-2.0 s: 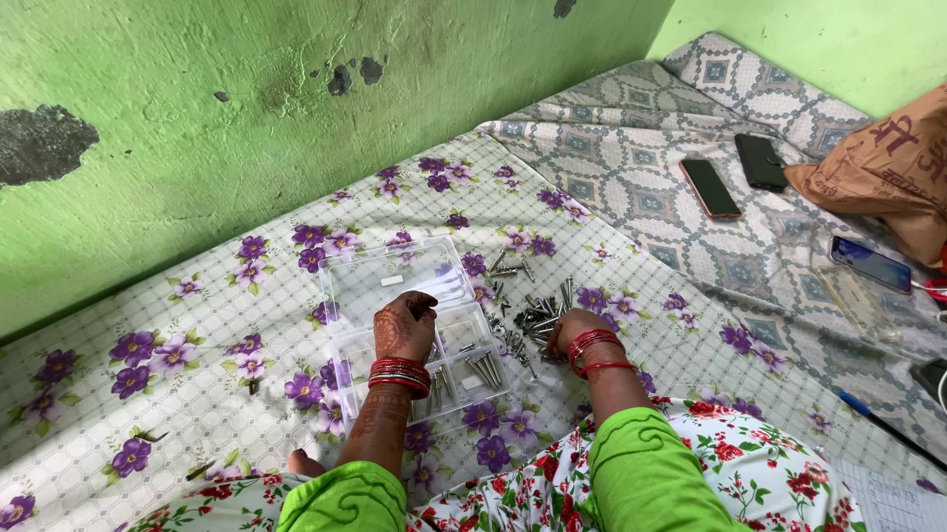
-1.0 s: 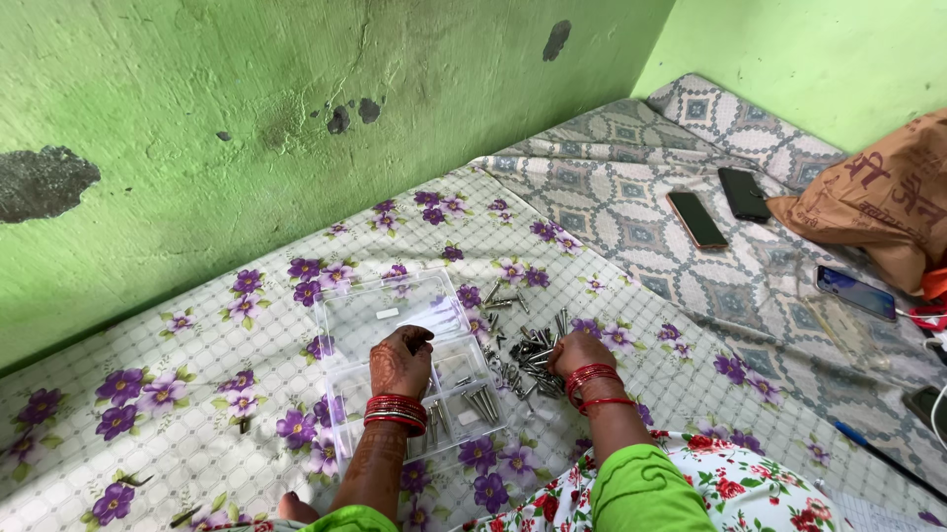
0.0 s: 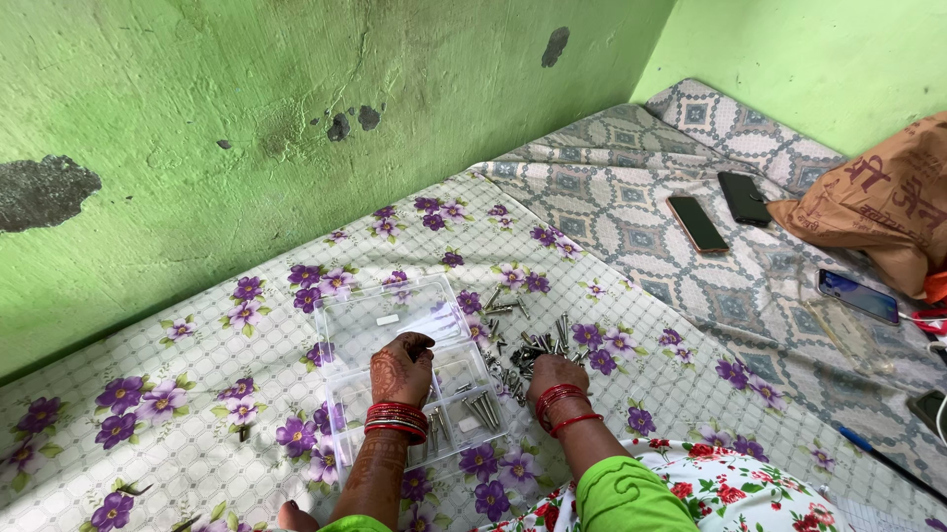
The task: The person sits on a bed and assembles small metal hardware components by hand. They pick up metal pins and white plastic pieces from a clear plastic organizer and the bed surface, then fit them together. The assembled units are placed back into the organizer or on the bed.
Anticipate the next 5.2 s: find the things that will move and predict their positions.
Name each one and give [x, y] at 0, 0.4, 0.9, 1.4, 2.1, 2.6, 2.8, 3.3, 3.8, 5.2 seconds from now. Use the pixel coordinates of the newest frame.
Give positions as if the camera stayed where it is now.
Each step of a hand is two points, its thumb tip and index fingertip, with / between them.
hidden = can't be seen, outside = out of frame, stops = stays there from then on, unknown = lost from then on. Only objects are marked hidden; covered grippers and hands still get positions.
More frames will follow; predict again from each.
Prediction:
small metal pin: hidden [525, 352] [494, 345] [471, 349] [459, 352] [440, 356] [407, 346] hidden hidden hidden
left hand: [428, 352]/[430, 343] [383, 329]/[380, 319] [421, 342]/[418, 330] [475, 364]/[467, 347] [453, 347]/[454, 344] [432, 344]/[434, 337] [401, 335]/[404, 332] [374, 374]/[379, 377] [384, 384]/[378, 386] [427, 346]/[430, 338]
right hand: [537, 389]/[544, 381] [527, 361]/[529, 362] [497, 352]/[496, 344] [478, 358]/[476, 351] [480, 351]/[479, 340] [484, 344]/[482, 337] [500, 332]/[499, 327] [528, 320]/[525, 315] [571, 311]/[571, 306] [524, 339]/[516, 335]

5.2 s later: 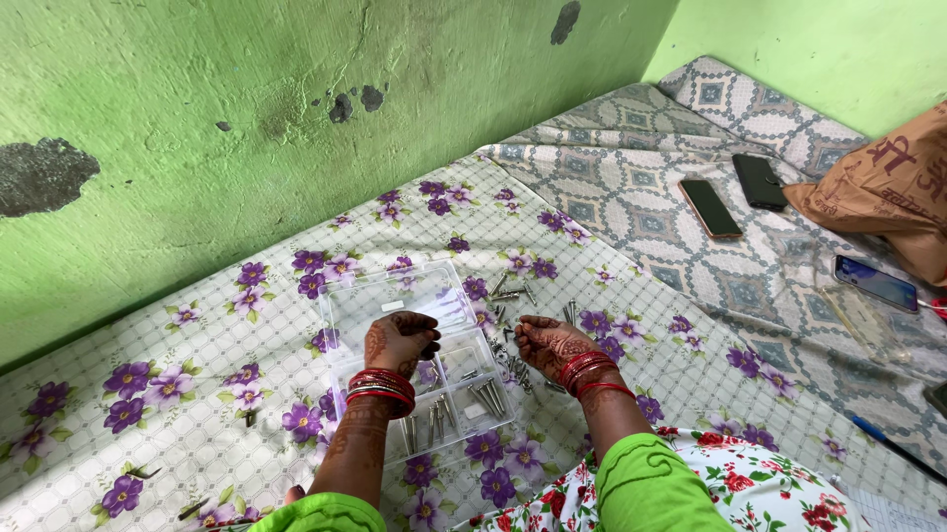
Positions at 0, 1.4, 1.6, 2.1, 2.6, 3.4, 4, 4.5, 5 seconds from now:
small metal pin: [516, 327] [477, 346] [477, 346] [479, 347] hidden hidden hidden hidden hidden
left hand: [430, 331]/[434, 323] [474, 350]/[472, 341] [475, 350]/[472, 342] [473, 350]/[469, 341] [417, 361]/[416, 353] [404, 374]/[406, 374] [413, 359]/[416, 354] [427, 357]/[428, 349] [437, 350]/[435, 346]
right hand: [529, 325]/[521, 320] [472, 334]/[471, 348] [468, 333]/[468, 350] [463, 332]/[466, 350] [480, 317]/[466, 333] [552, 298]/[547, 298] [506, 363]/[517, 352] [517, 362]/[516, 358] [521, 351]/[521, 350]

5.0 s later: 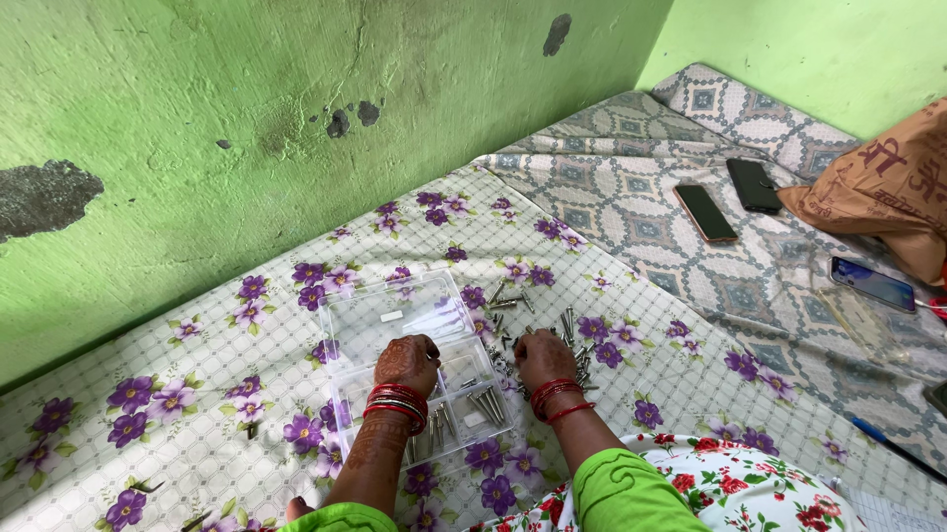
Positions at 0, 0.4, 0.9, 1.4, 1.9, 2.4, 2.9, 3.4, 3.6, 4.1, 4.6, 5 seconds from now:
small dark metal pin: hidden hidden [471, 343] [476, 348] [466, 343] [413, 306] hidden hidden hidden hidden hidden hidden
left hand: [437, 362]/[435, 358] [442, 359]/[440, 356] [466, 349]/[463, 338] [475, 356]/[468, 347] [460, 349]/[457, 343] [404, 311]/[406, 301] [366, 368]/[368, 370] [378, 363]/[385, 362] [356, 365]/[357, 362] [365, 366]/[368, 365] [444, 378]/[457, 370] [435, 334]/[442, 325]
right hand: [522, 361]/[522, 360] [518, 360]/[519, 359] [481, 347]/[478, 341] [482, 349]/[481, 334] [481, 347]/[484, 326] [493, 326]/[493, 314] [530, 308]/[531, 299] [548, 300]/[550, 290] [550, 300]/[551, 291] [547, 302]/[547, 293] [547, 301]/[547, 293] [552, 335]/[551, 329]

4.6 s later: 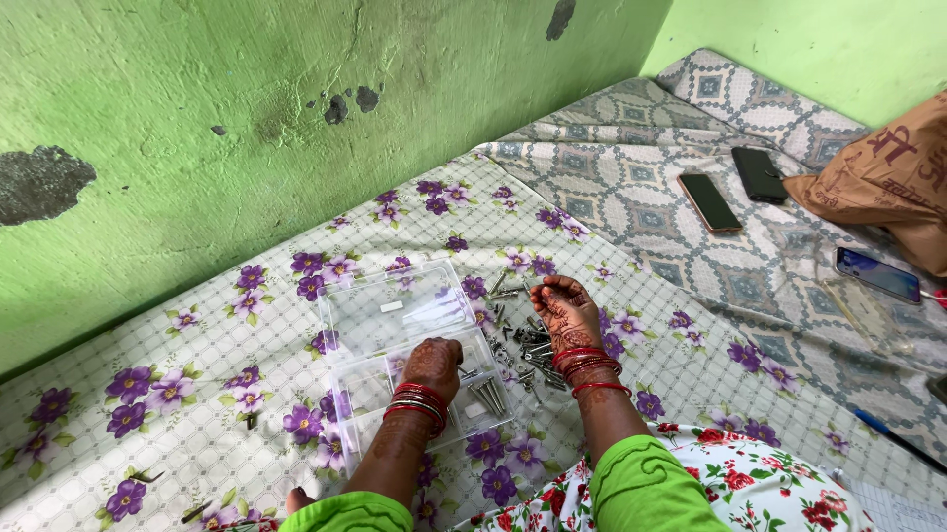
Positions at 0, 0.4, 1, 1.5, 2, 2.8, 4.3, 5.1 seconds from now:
small dark metal pin: hidden hidden hidden hidden [511, 330] [474, 332] [476, 320] [479, 323]
left hand: [443, 367]/[456, 359] [434, 323]/[441, 313] [430, 316]/[435, 303] [434, 322]/[440, 308] [447, 326]/[450, 318] [472, 338]/[465, 327] [469, 326]/[465, 319] [479, 326]/[479, 318]
right hand: [547, 290]/[547, 282] [551, 324]/[550, 318] [536, 369]/[525, 372] [526, 364]/[520, 361] [521, 339]/[513, 328] [483, 327]/[483, 329] [493, 322]/[491, 311] [486, 326]/[487, 315]

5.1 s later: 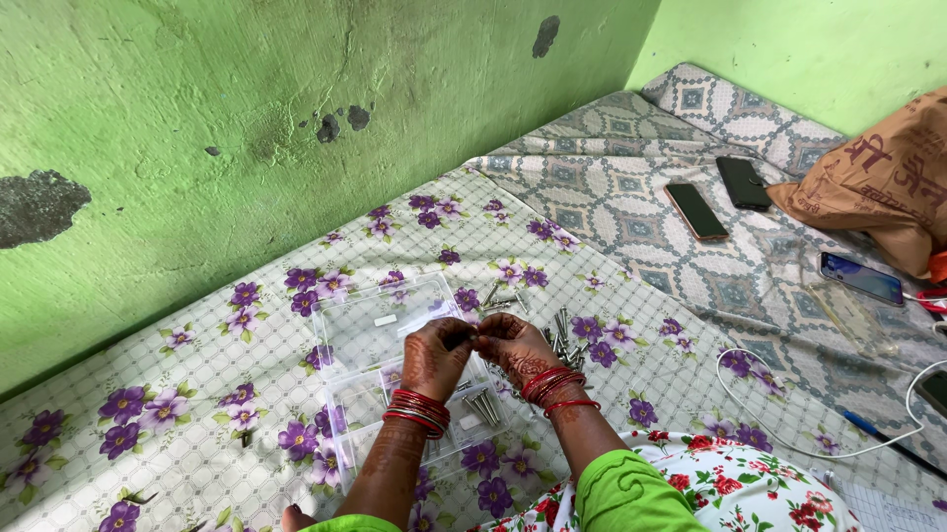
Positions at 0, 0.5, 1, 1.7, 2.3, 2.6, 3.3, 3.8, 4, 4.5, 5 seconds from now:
small dark metal pin: [473, 335] [415, 326] hidden hidden hidden hidden hidden hidden hidden hidden hidden
small metal pin: hidden hidden hidden hidden hidden hidden hidden hidden [503, 338] [478, 358] [462, 369]
left hand: [473, 339]/[473, 331] [411, 328]/[412, 314] [454, 378]/[454, 369] [449, 368]/[448, 358] [452, 367]/[455, 355] [453, 366]/[455, 354] [452, 363]/[453, 352] [452, 360]/[453, 352] [455, 361]/[455, 352] [475, 373]/[469, 359] [463, 360]/[461, 354]
right hand: [481, 339]/[481, 328] [525, 308]/[527, 301] [556, 303]/[557, 299] [536, 365]/[529, 366] [537, 370]/[533, 366] [532, 374]/[529, 370] [528, 374]/[526, 373] [523, 370]/[530, 364] [510, 350]/[506, 335] [493, 346]/[491, 347] [471, 367]/[466, 362]

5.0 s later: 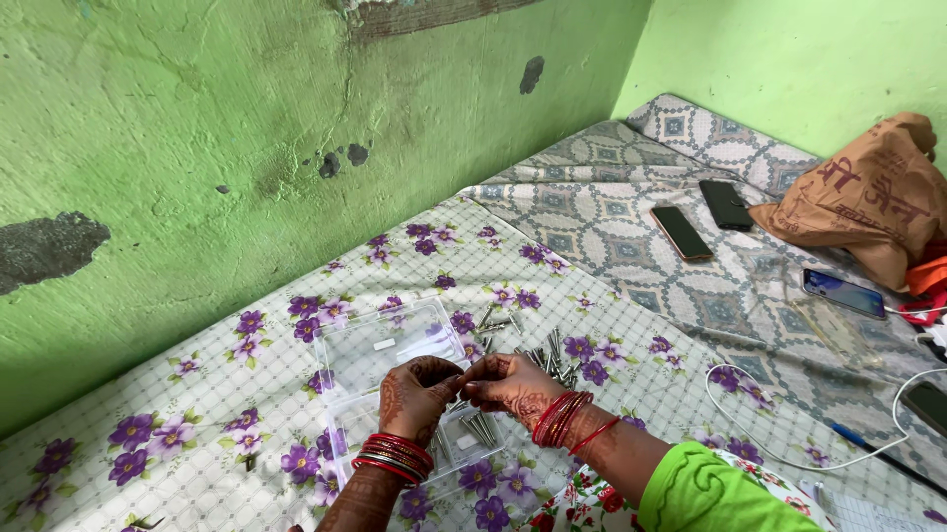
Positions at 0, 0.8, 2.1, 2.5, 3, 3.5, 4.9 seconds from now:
small metal pin: [460, 387] [465, 362] [466, 363] [468, 366] [457, 386] [443, 398] hidden
left hand: [460, 378]/[459, 373] [457, 370]/[455, 366] [460, 369]/[457, 360] [465, 372]/[462, 363] [458, 386]/[456, 381] [450, 403]/[443, 391] [466, 386]/[463, 380]
right hand: [469, 386]/[464, 381] [466, 369]/[464, 374] [479, 362]/[475, 357] [475, 373]/[474, 367] [488, 368]/[484, 357] [545, 344]/[541, 342] [478, 377]/[479, 367]

